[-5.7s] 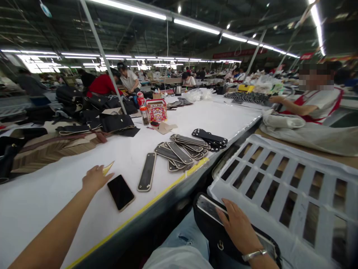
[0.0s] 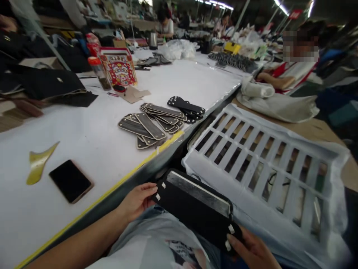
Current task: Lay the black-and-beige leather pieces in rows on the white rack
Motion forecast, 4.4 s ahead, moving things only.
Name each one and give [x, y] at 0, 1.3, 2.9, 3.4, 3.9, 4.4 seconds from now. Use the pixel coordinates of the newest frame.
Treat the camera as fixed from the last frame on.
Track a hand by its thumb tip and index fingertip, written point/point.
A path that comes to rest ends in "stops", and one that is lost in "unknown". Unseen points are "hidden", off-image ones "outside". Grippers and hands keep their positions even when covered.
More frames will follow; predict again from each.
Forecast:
black-and-beige oblong leather piece: [193, 214] [198, 191] [193, 193] [197, 194] [205, 197] [201, 196]
left hand: [158, 188]/[160, 186] [169, 172]/[164, 177] unknown

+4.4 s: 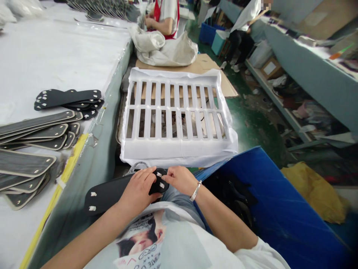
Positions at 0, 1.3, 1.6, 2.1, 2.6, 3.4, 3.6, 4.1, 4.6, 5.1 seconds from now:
black handbag with metal clasp: hidden hidden hidden hidden hidden [140, 201] hidden hidden hidden [134, 203]
left hand: [157, 192]/[155, 184] [158, 192]/[160, 177] [158, 192]/[159, 176] [149, 191]/[151, 172] [151, 192]/[153, 172] [117, 206]/[122, 176] [117, 203]/[121, 174] [119, 201]/[121, 172] [120, 202]/[123, 179] [108, 206]/[104, 179]
right hand: [163, 176]/[170, 181] [165, 182]/[169, 176] [167, 180]/[161, 167] [165, 178]/[160, 167] [164, 178]/[161, 169] [147, 198]/[142, 170] [143, 201]/[135, 173] [136, 201]/[132, 174] [133, 201]/[134, 177] [129, 188]/[135, 176]

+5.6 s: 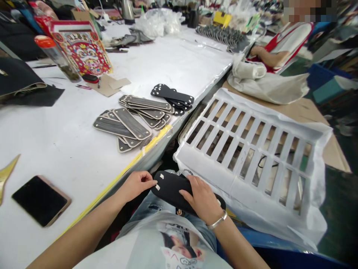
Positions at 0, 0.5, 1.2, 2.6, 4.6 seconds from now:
left hand: [157, 182]/[151, 185] [155, 179]/[150, 186] [154, 180]/[147, 182] [152, 194]/[157, 170] [155, 185]/[156, 172]
right hand: [182, 190]/[186, 179] [169, 182]/[171, 171] [166, 176]/[170, 176] [157, 192]/[164, 174] [223, 211]/[222, 199]

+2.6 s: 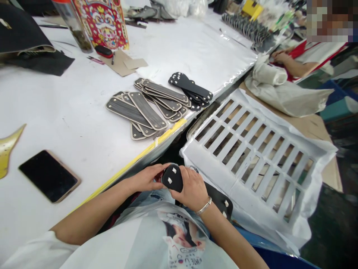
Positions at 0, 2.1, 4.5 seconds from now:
black-and-beige oblong leather piece: [196, 193] [201, 197] [199, 205]
black handbag with metal clasp: [193, 207] [195, 212] [188, 217]
left hand: [166, 188]/[173, 165] [172, 180]/[171, 167] [179, 208]/[185, 196]
right hand: [171, 187]/[178, 170] [235, 215]/[233, 203] [181, 213]/[189, 189]

